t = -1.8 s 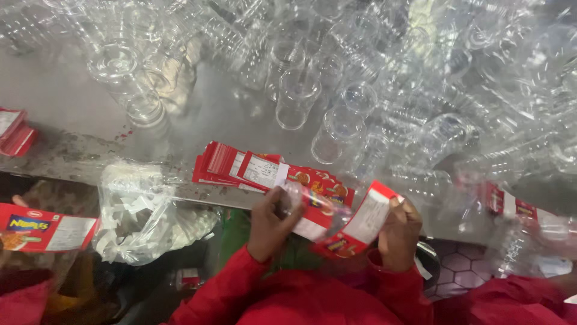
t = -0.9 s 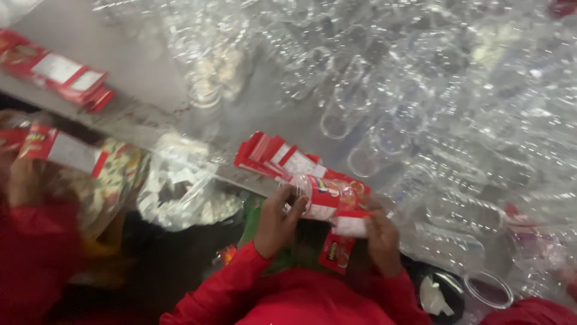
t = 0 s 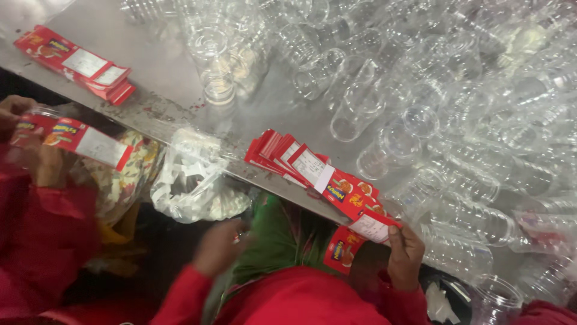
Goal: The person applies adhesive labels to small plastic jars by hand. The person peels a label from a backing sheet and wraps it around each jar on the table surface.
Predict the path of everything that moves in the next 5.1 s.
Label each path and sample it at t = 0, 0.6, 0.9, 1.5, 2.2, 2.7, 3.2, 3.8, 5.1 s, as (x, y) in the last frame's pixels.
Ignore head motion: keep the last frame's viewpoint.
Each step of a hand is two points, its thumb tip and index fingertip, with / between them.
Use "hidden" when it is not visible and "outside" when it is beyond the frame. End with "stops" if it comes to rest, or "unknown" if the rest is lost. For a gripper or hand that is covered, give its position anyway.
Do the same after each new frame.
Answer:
red noodles label: (361, 235) (345, 225) (370, 266) (355, 244) (360, 272) (365, 269) (376, 275) (399, 284) outside
left hand: (252, 239)/(246, 231) (339, 211)/(346, 209) (367, 261)/(363, 257) (352, 240)/(354, 229) (347, 243)/(354, 238) (369, 255)/(376, 248) (378, 261)/(389, 257) (402, 271)/(412, 270) (438, 296)/(469, 264)
right hand: (393, 228)/(385, 220) (358, 266)/(354, 252) (379, 252)/(375, 241) (423, 251)/(418, 249) (390, 258)/(382, 260) (382, 258)/(384, 249) (392, 263)/(394, 256) (416, 281)/(420, 274) outside/(501, 323)

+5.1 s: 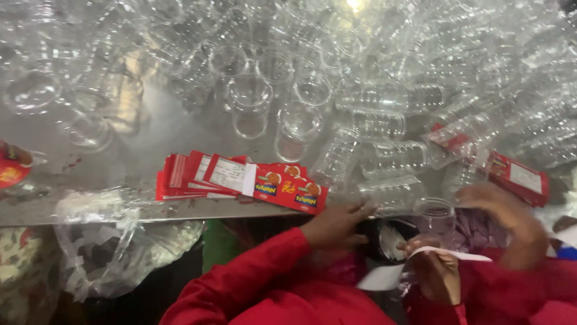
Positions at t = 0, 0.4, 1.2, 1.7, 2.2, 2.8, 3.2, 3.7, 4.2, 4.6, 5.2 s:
clear plastic jar: (390, 194) (377, 191) (280, 249) (280, 248) (281, 240) (279, 195) (292, 216) (296, 220) (275, 197) (195, 155) (222, 131)
red noodles label: (419, 259) (397, 234) (364, 239) (295, 248) (283, 231) (278, 191) (294, 213) (301, 220) (280, 194) (206, 160) (223, 140)
red noodles label: hidden hidden hidden hidden hidden hidden hidden hidden (305, 229) (337, 216) (331, 231)
left hand: (368, 241)/(379, 203) (357, 213)/(360, 179) (290, 226)/(281, 204) (265, 237)/(255, 240) (270, 209)/(265, 204) (261, 221)/(252, 208) (275, 235)/(272, 216) (290, 235)/(277, 215) (270, 219)/(252, 206) (210, 143)/(195, 139) (308, 248)/(309, 252)
right hand: (428, 245)/(423, 235) (402, 234)/(394, 224) (374, 228)/(372, 231) (312, 232)/(318, 231) (296, 234)/(292, 212) (314, 239)/(307, 224) (311, 228)/(309, 219) (315, 207)/(317, 207) (309, 233)/(300, 233) (338, 221)/(332, 220) (337, 237)/(325, 236)

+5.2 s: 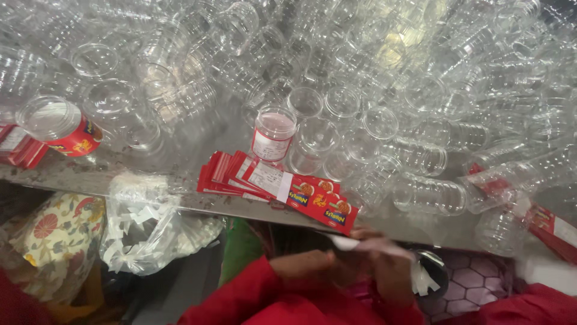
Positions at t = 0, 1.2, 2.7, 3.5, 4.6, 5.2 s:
red noodles label: (365, 246) (328, 252) (308, 236) (331, 264) (332, 264) (337, 254)
left hand: (340, 258)/(339, 263) (324, 243)/(323, 232) (267, 207)/(266, 197) (328, 251)/(338, 241) (333, 250)/(341, 240) (332, 245)/(336, 228)
right hand: (372, 251)/(360, 249) (388, 229)/(382, 230) (338, 264)/(346, 266) (344, 248)/(343, 239) (343, 250)/(347, 244) (414, 261)/(415, 254)

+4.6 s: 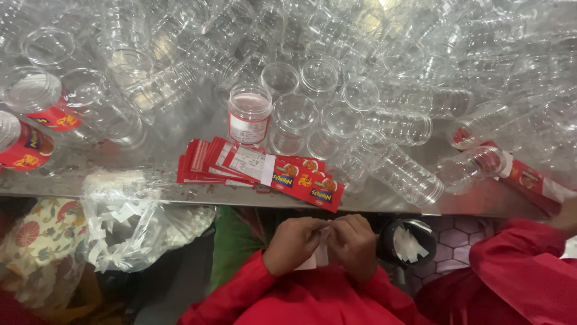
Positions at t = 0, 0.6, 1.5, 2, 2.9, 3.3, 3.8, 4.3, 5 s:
clear plastic jar: (293, 123) (293, 123) (293, 123) (291, 188) (296, 237) (296, 238) (298, 238) (301, 238) (306, 235)
red noodles label: (320, 247) (324, 236) (433, 208) (434, 202) (313, 235) (313, 238) (333, 245) (348, 254) (344, 258)
left hand: (320, 233)/(327, 223) (319, 228)/(322, 211) (311, 160)/(304, 144) (310, 163)/(297, 140) (279, 223)/(273, 226) (285, 228)/(274, 226) (287, 217)/(289, 219) (298, 224)/(297, 218) (302, 238)/(300, 232)
right hand: (331, 233)/(333, 226) (401, 236)/(401, 229) (433, 208)/(433, 202) (426, 214)/(423, 207) (328, 222)/(329, 216) (325, 226)/(328, 222) (349, 240)/(355, 235) (366, 248)/(371, 247) (364, 255)/(370, 256)

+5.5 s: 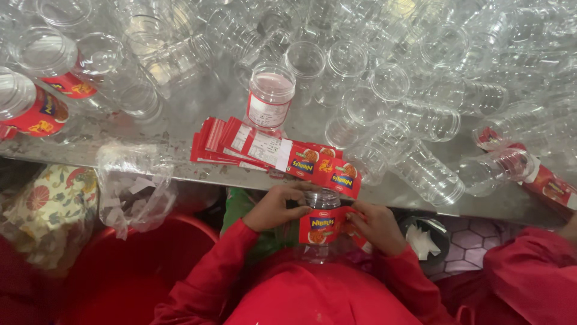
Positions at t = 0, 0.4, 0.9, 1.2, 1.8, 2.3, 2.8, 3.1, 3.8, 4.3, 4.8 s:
clear plastic jar: (270, 97) (270, 97) (270, 97) (270, 97) (270, 97) (270, 97) (270, 97) (277, 93) (166, 273) hidden hidden
clear plastic jar: (319, 226) (321, 223) (335, 196) (321, 173) (329, 195) (317, 178) (287, 183) (256, 151) hidden hidden hidden
red noodles label: (268, 108) (268, 108) (268, 108) (268, 108) (268, 108) (268, 108) (268, 108) (279, 104) hidden hidden hidden
red noodles label: (328, 225) (322, 223) (330, 184) (323, 172) (333, 194) (322, 181) (289, 185) (258, 147) hidden hidden hidden
red noodles label: hidden hidden hidden hidden hidden hidden (416, 212) (385, 218) (369, 214) (321, 232) (349, 232)
left hand: (308, 212)/(298, 210) (313, 206)/(311, 178) (293, 182)/(296, 178) (304, 196)/(290, 181) (323, 205)/(307, 191) (309, 199)/(289, 187) (283, 160)/(263, 156) (263, 98)/(270, 72) (162, 253)/(155, 238) (317, 186)/(327, 184) (343, 231)/(337, 228)
right hand: (350, 215)/(351, 207) (338, 212)/(340, 201) (344, 217)/(350, 194) (352, 220)/(345, 213) (344, 199)/(354, 198) (332, 216)/(324, 203) (417, 213)/(406, 208) (393, 221)/(386, 216) (373, 214)/(365, 208) (329, 271)/(320, 265) (357, 216)/(354, 203)

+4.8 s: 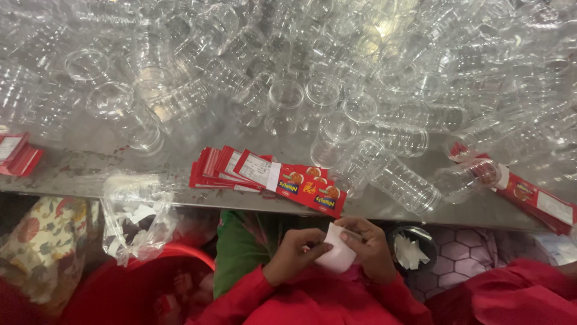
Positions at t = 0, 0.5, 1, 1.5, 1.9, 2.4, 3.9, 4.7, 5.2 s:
clear plastic jar: (334, 140) (334, 140) (334, 140) (334, 140) (334, 140) (334, 140) (334, 140) (296, 246) (299, 247)
red noodles label: (337, 249) (319, 248) (320, 239) (295, 233) (327, 249) (321, 241) (424, 225) (373, 245) (313, 246)
left hand: (331, 248)/(325, 246) (316, 240)/(317, 228) (310, 236)/(311, 222) (253, 206)/(253, 198) (327, 244)/(325, 239) (316, 237)/(319, 226) (336, 163)/(327, 145) (300, 217)/(293, 196) (285, 233)/(277, 233)
right hand: (344, 233)/(340, 221) (355, 220)/(346, 222) (361, 218)/(353, 221) (336, 254)/(336, 259) (338, 233)/(336, 228) (361, 220)/(354, 219) (430, 234)/(426, 229) (385, 234)/(381, 233) (327, 232)/(330, 229)

